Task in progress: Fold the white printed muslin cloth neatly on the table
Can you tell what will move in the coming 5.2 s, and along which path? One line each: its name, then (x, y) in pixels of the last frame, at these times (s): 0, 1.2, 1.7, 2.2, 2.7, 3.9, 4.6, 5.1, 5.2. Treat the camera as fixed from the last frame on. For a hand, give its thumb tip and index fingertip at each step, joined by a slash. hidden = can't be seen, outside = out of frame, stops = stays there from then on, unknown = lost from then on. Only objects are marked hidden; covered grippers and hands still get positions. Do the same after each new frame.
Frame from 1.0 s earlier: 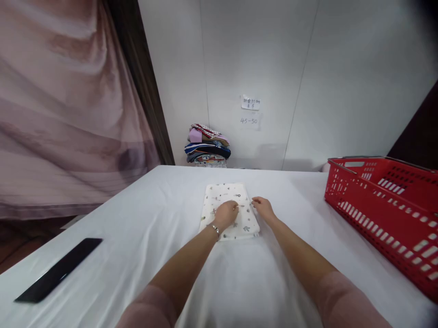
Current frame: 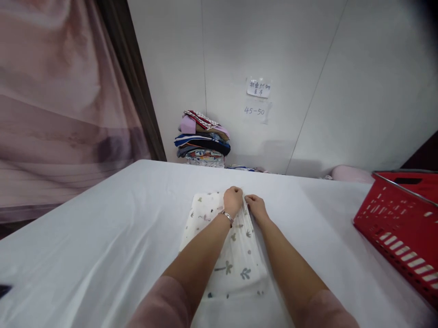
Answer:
left hand: (239, 193)/(242, 194) (239, 194)/(242, 194) (241, 193)/(244, 194) (233, 194)/(236, 190) (221, 208)/(222, 201) (247, 211)/(246, 217) (251, 224)/(244, 232) (251, 221)/(249, 230) (243, 217)/(242, 217)
right hand: (246, 198)/(243, 199) (246, 198)/(243, 199) (247, 198)/(244, 200) (244, 198)/(243, 201) (245, 199)/(244, 203) (246, 210)/(249, 212) stops

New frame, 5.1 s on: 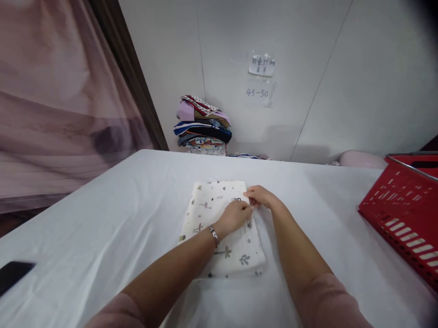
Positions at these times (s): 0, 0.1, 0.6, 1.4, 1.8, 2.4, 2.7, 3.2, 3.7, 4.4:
white printed muslin cloth: (221, 224) (220, 224) (224, 224) (222, 225) (205, 214) (198, 211) (196, 215) (195, 220) (192, 229) (191, 230)
left hand: (250, 207)/(248, 216) (242, 204)/(241, 204) (224, 200)/(220, 190) (202, 198)/(193, 194) (198, 186)/(193, 180) (194, 261)/(207, 235) (165, 269)/(180, 244) (158, 268)/(163, 250) (145, 270)/(148, 247) (143, 271)/(151, 252)
right hand: (242, 195)/(248, 198) (243, 195)/(248, 198) (225, 200)/(228, 190) (225, 201)/(228, 190) (230, 193)/(228, 186) (239, 192)/(235, 186) (236, 200)/(236, 198) (235, 221)/(235, 211) (255, 245)/(249, 237) (249, 245)/(240, 237)

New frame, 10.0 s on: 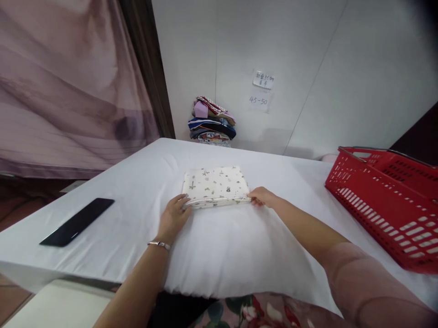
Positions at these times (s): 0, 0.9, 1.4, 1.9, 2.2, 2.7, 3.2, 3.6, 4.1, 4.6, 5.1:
left hand: (189, 207)/(190, 199) (232, 198)/(234, 196) (225, 197)/(231, 194) (217, 195)/(224, 194) (209, 199)/(214, 195) (187, 205)/(192, 201) (184, 206)/(187, 201) (184, 208)/(188, 200) (209, 206)/(213, 195) stops
right hand: (247, 197)/(250, 197) (247, 196)/(250, 196) (247, 196)/(250, 196) (247, 196)/(249, 196) (248, 197)/(249, 196) (247, 197)/(249, 198) (247, 197)/(249, 198) (248, 197)/(249, 198) (248, 196)/(249, 194) (230, 200)/(231, 191) (252, 188)/(251, 190)

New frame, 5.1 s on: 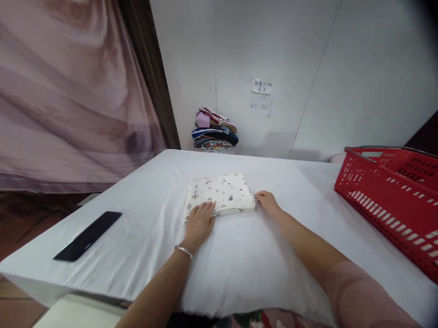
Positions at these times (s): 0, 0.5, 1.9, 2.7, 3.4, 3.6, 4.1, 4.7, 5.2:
white printed muslin cloth: (218, 195) (219, 195) (219, 195) (220, 197) (222, 203) (222, 206) stops
left hand: (213, 216)/(217, 204) (213, 216)/(217, 204) (208, 202)/(205, 193) (206, 192)/(199, 186) (195, 204)/(189, 202) (191, 208)/(184, 206) (209, 224)/(211, 219) stops
right hand: (256, 195)/(255, 197) (247, 195)/(251, 197) (240, 193)/(242, 187) (233, 188)/(236, 181) (249, 208)/(249, 197) (251, 214)/(250, 204) (235, 221)/(232, 223) stops

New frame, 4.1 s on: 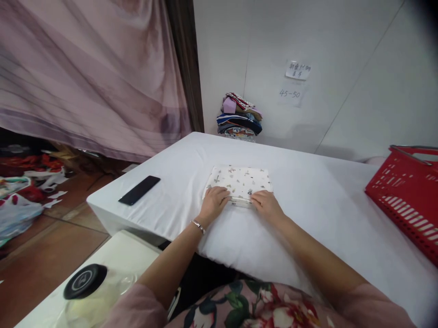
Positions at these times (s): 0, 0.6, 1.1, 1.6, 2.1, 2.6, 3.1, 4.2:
left hand: (229, 198)/(231, 194) (229, 195)/(232, 195) (230, 197)/(232, 196) (229, 197)/(232, 195) (234, 199)/(238, 199) (236, 200)/(238, 202) (237, 198)/(238, 198) (220, 196)/(222, 196)

